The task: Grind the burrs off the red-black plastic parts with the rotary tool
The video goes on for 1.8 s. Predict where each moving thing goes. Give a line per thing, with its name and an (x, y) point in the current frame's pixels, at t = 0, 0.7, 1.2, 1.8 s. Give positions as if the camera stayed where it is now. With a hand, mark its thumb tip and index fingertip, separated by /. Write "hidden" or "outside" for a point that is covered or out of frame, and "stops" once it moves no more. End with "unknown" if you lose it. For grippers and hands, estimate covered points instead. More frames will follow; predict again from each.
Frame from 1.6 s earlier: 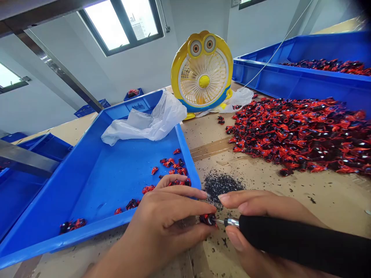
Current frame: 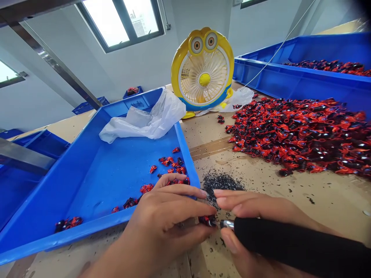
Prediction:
black-handled rotary tool: (292, 243) (316, 247) (309, 258) (308, 252)
right hand: (227, 222)/(231, 220) (221, 230)/(241, 217) (236, 218)/(239, 225) (232, 218)/(237, 224)

